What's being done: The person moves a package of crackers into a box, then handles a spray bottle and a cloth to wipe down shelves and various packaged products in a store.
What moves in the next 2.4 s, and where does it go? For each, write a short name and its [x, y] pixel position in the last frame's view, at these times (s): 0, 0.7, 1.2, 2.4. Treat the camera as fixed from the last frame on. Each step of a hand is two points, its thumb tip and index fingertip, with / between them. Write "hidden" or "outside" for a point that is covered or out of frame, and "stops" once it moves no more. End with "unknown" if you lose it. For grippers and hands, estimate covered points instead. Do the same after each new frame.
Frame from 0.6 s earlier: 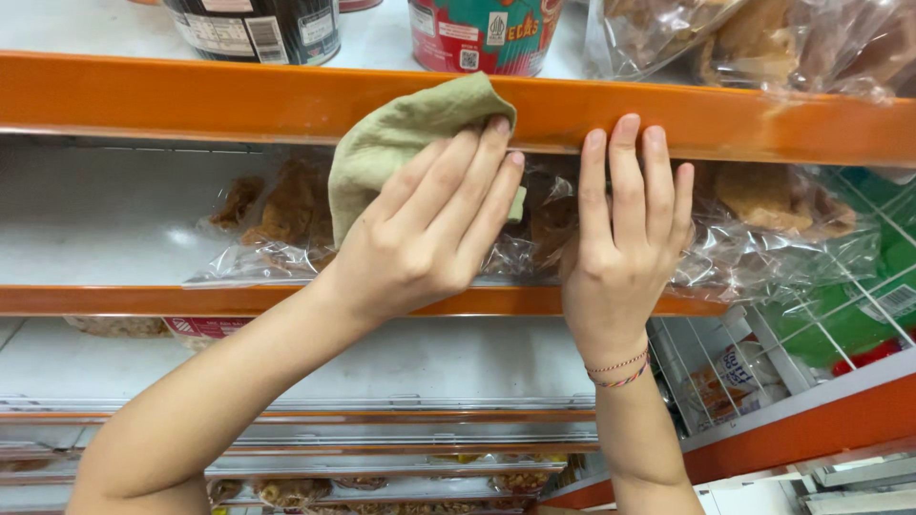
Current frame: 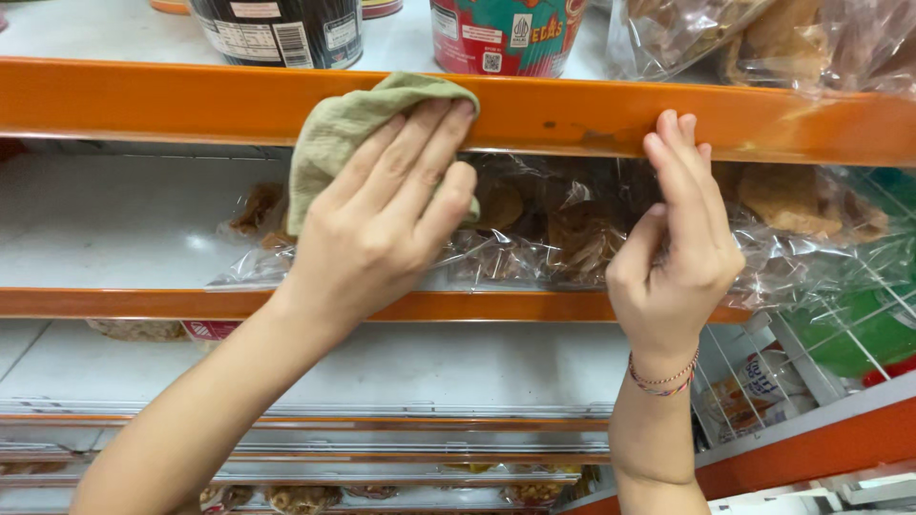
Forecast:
light green cloth: [358, 136] [429, 120] [203, 111] outside
left hand: [470, 178]/[458, 160] [500, 161]/[544, 91] [305, 148]/[332, 70] outside
right hand: [673, 211]/[662, 139] [645, 224]/[674, 165] [456, 201]/[441, 140] outside

